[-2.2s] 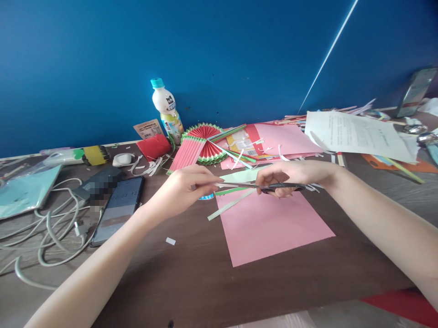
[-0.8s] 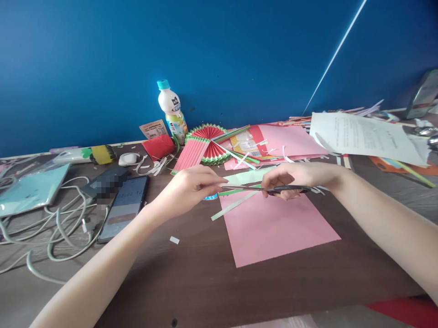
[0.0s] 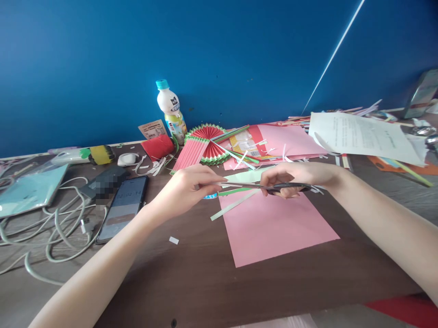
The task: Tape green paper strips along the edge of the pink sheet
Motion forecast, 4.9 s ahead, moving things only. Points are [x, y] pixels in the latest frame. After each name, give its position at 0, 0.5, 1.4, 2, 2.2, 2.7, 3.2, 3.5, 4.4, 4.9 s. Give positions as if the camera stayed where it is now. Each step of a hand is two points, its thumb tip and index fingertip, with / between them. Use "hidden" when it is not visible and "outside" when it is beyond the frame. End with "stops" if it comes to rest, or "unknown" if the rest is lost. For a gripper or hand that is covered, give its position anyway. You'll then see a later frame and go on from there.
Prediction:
black-handled scissors: [264, 187] [265, 186] [266, 187] [267, 188] [269, 187] [270, 188] [273, 188] [274, 189] [276, 190] [272, 193]
roll of double-sided tape: [209, 193] [210, 193] [211, 195] [212, 196] [212, 196] [212, 196] [212, 196] [213, 197] [215, 199] [220, 203]
left hand: [220, 186]/[226, 182] [220, 185]/[225, 182] [221, 188]/[226, 183] [223, 187]/[226, 185] [222, 187]/[226, 185] [224, 188]/[226, 188] [223, 188]/[226, 187] [226, 188]/[229, 186] [225, 191]/[230, 187] [231, 193]/[238, 190]
right hand: [276, 197]/[267, 195] [277, 197]/[267, 195] [279, 199]/[269, 196] [282, 198]/[271, 198] [282, 197]/[272, 198] [282, 198]/[273, 198] [295, 197]/[279, 200] [296, 197]/[278, 199] [301, 197]/[280, 200] [295, 202]/[274, 204]

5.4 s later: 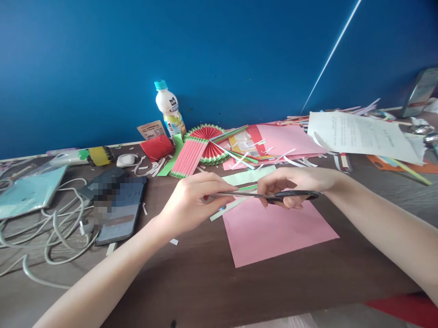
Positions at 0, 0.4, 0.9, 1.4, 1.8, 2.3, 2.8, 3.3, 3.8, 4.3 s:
black-handled scissors: [266, 197] [264, 196] [264, 196] [263, 196] [264, 196] [271, 197] [285, 190] [280, 177] [261, 179] [257, 179]
roll of double-sided tape: [222, 207] [221, 207] [220, 208] [220, 208] [220, 208] [218, 209] [211, 192] [212, 189] [213, 194] [213, 194]
left hand: [232, 196]/[237, 192] [232, 196]/[235, 193] [231, 197]/[234, 193] [231, 198]/[234, 195] [230, 199]/[234, 195] [227, 198]/[233, 192] [215, 182]/[226, 175] [215, 177]/[225, 168] [220, 179]/[228, 170] [222, 179]/[228, 170]
right hand: [283, 210]/[268, 207] [280, 211]/[266, 207] [280, 210]/[268, 207] [281, 208]/[268, 207] [279, 207]/[267, 206] [285, 205]/[273, 206] [299, 201]/[287, 200] [290, 182]/[274, 184] [270, 187]/[253, 187] [269, 185]/[251, 188]

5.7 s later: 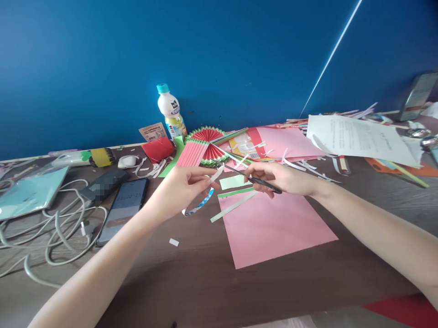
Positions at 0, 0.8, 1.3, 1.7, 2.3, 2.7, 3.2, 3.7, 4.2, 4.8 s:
black-handled scissors: [250, 179] [255, 168] [256, 175] [254, 194] [261, 199] [259, 170] stops
roll of double-sided tape: [198, 200] [187, 201] [183, 209] stops
cut strip of white tape: [240, 165] [238, 163] [235, 166] [221, 192] [222, 195] [222, 178] [231, 188] [239, 192] [241, 194] [242, 198]
left hand: [214, 182]/[218, 176] [196, 206]/[210, 194] [196, 219]/[212, 192] [212, 178]/[217, 190] [217, 190]/[212, 196] [216, 181]/[217, 183] [224, 192]/[226, 194] [229, 197]/[232, 197] [220, 197]/[231, 197] [220, 206]/[238, 198]
right hand: [251, 182]/[248, 181] [258, 178]/[255, 175] [258, 184]/[254, 180] [265, 201]/[250, 198] [275, 205]/[261, 204] [272, 177]/[260, 170] [260, 168]/[257, 170] [246, 193]/[249, 196] [254, 188]/[259, 190] [251, 195]/[255, 197]

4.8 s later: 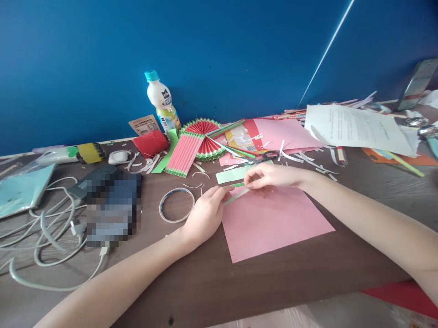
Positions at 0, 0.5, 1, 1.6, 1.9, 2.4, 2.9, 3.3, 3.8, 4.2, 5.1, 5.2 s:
pink sheet with green edge: [271, 214] [271, 214] [271, 214] [271, 214] [271, 214] [271, 214] [271, 214] [270, 218] [268, 218] [264, 220] [258, 218] [256, 220]
cut strip of white tape: [237, 192] [241, 193] [242, 193] [242, 193] [241, 193] [242, 193] [243, 191] [253, 164] [262, 147] [261, 145] [252, 140] [253, 139]
left hand: [215, 201]/[233, 192] [217, 205]/[233, 202] [221, 206]/[233, 206] [220, 205]/[232, 206] [221, 206]/[233, 206] [222, 205]/[234, 206] [226, 205]/[235, 207] [222, 203]/[230, 208] [231, 207]/[240, 201] [223, 206]/[235, 203] [232, 228]/[247, 216] [231, 226]/[247, 217]
right hand: [247, 189]/[251, 191] [246, 189]/[251, 190] [245, 189]/[250, 190] [248, 189]/[251, 190] [249, 189]/[252, 190] [248, 188]/[253, 191] [248, 187]/[257, 184] [256, 165]/[263, 164] [267, 146]/[267, 145] [269, 143]/[263, 142] [258, 140]/[256, 141] [258, 138]/[257, 139]

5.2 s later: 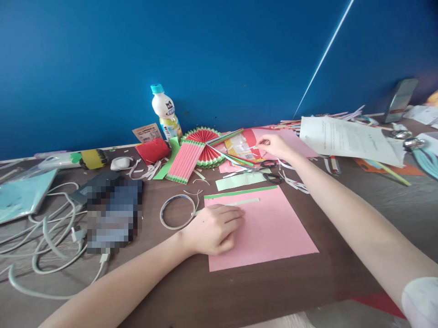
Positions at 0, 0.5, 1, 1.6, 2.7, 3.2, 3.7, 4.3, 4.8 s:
roll of double-sided tape: [178, 211] [178, 211] [178, 211] [178, 211] [193, 200] [212, 194] [213, 202] [220, 199] [215, 188]
narrow pale green paper strip: [237, 203] [237, 203] [230, 200] [232, 199] [227, 203] stops
left hand: [231, 233]/[247, 224] [232, 232]/[246, 224] [231, 229]/[241, 221] [211, 195]/[220, 200] [198, 203]/[193, 210] [208, 208]/[211, 216] [217, 196]/[215, 213] [217, 198]/[218, 215] [214, 182]/[215, 201]
right hand: [257, 147]/[256, 148] [255, 149]/[260, 149] [257, 192]/[257, 190] [264, 190]/[265, 190] [241, 180]/[239, 181] [231, 186]/[231, 187] [237, 190]/[242, 187] [243, 198]/[247, 189] [235, 180]/[240, 182]

